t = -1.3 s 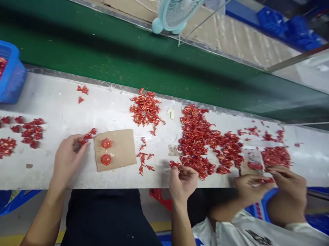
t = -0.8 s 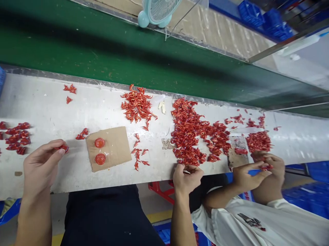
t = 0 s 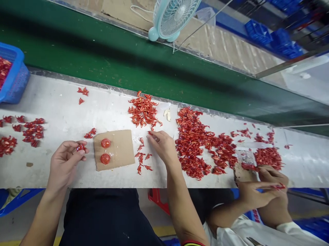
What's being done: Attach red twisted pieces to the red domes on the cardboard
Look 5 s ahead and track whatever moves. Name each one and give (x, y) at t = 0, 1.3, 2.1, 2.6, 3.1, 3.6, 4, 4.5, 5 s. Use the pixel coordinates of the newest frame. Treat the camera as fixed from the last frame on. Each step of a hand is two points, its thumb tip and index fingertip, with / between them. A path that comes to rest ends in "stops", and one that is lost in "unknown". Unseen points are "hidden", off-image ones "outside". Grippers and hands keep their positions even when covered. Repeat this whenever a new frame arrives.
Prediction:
small red molded body: (81, 147) (97, 151) (104, 153) (115, 156) (167, 159) (185, 170) hidden hidden hidden
small red molded body: (88, 135) (88, 135) (88, 135) (88, 135) (86, 135) (78, 134) (87, 144) (88, 145) (91, 148)
red twisted piece: (151, 133) (108, 149) (108, 151) (117, 151) (170, 159) hidden hidden hidden hidden
red twisted piece: hidden hidden hidden hidden hidden hidden (156, 135) (147, 132) (108, 144)
left hand: (84, 151)/(79, 147) (97, 156)/(97, 148) (104, 158)/(103, 150) (113, 163)/(117, 154) (88, 137)/(90, 131) (82, 136)/(77, 130) (90, 148)/(86, 141) (85, 151)/(85, 140) (90, 153)/(90, 145)
right hand: (149, 136)/(148, 133) (110, 145)/(113, 151) (110, 152)/(109, 152) (118, 154)/(124, 152) (167, 160)/(174, 164) (182, 165)/(185, 169) (157, 136)/(156, 135) (147, 133)/(147, 136) (106, 144)/(111, 148)

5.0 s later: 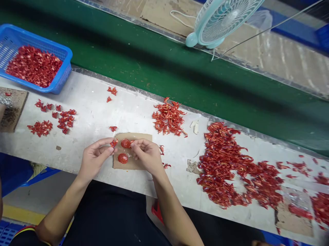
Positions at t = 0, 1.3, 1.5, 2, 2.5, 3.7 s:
small red molded body: (114, 143) (124, 148) (127, 149) (154, 157) (198, 183) hidden
small red molded body: (113, 128) (113, 128) (113, 128) (113, 128) (112, 125) (122, 136)
red twisted piece: (132, 143) (128, 146) (130, 147) (157, 156) (200, 184) hidden
left hand: (114, 148)/(114, 140) (123, 153)/(123, 144) (125, 153)/(126, 146) (127, 140)/(129, 133) (113, 129)/(113, 124) (121, 140)/(123, 133)
right hand: (131, 142)/(132, 147) (129, 149)/(128, 148) (130, 152)/(131, 149) (156, 159)/(162, 158) (197, 184)/(205, 187) unknown

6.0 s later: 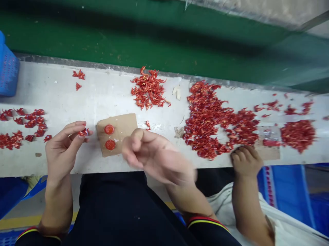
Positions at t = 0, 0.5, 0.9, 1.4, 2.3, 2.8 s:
small red molded body: (83, 133) (89, 139) (92, 139) (88, 140) (89, 143) (98, 143)
red twisted piece: hidden (166, 101) (165, 114) (151, 119) (107, 132) (105, 139)
left hand: (86, 134)/(84, 129) (88, 139)/(88, 133) (93, 143)/(92, 133) (89, 144)/(90, 135) (90, 147)/(92, 137) (102, 147)/(101, 138)
right hand: (158, 155)/(137, 147) (168, 105)/(166, 101) (173, 115)/(166, 115) (150, 117)/(151, 121) (104, 132)/(110, 135) (105, 137)/(108, 140)

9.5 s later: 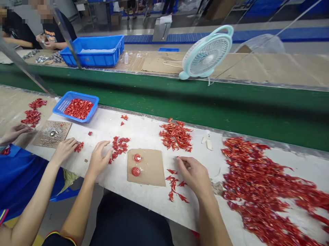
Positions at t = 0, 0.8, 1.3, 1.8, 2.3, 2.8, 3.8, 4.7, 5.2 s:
small red molded body: hidden (106, 159) (118, 159) (126, 160) (131, 160) (134, 162) (168, 175) hidden hidden
small red molded body: hidden hidden hidden hidden hidden hidden hidden (115, 157) (133, 165)
red twisted piece: (177, 158) (145, 163) (141, 156) (143, 159) (137, 162) (137, 161) (171, 174) hidden hidden
left hand: (112, 150)/(111, 142) (106, 161)/(109, 158) (117, 160)/(117, 160) (125, 160)/(126, 157) (130, 161)/(131, 156) (133, 165)/(134, 158) (130, 165)/(133, 160) (117, 155)/(115, 154) (133, 166)/(132, 163)
right hand: (178, 159)/(177, 159) (145, 160)/(146, 165) (140, 154)/(142, 160) (143, 156)/(145, 162) (139, 159)/(140, 164) (137, 159)/(137, 161) (169, 176)/(179, 177) (239, 213)/(254, 226) (187, 185)/(182, 183)

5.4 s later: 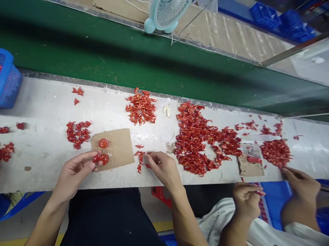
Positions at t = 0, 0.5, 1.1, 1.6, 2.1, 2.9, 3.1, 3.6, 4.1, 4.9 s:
small red molded body: (97, 159) (96, 159) (89, 160) (89, 159) (97, 158) (99, 156) (101, 157) (135, 150) (184, 171) hidden
small red molded body: hidden hidden hidden hidden hidden hidden hidden hidden (81, 117) (99, 152)
red twisted piece: (147, 165) (149, 166) (113, 144) (108, 146) (106, 153) (106, 152) (109, 151) (138, 147) (186, 172) hidden
left hand: (94, 164)/(97, 153) (94, 162)/(96, 152) (88, 165)/(89, 155) (87, 164)/(87, 155) (96, 162)/(96, 152) (98, 160)/(99, 150) (101, 162)/(101, 153) (89, 128)/(89, 120) (85, 121)/(85, 115) (102, 155)/(100, 147)
right hand: (148, 155)/(149, 160) (150, 155)/(150, 158) (109, 147)/(111, 148) (102, 147)/(106, 149) (101, 153)/(105, 155) (101, 158)/(103, 155) (103, 158)/(107, 155) (136, 151)/(145, 150) (181, 170)/(189, 174) (150, 169)/(146, 165)

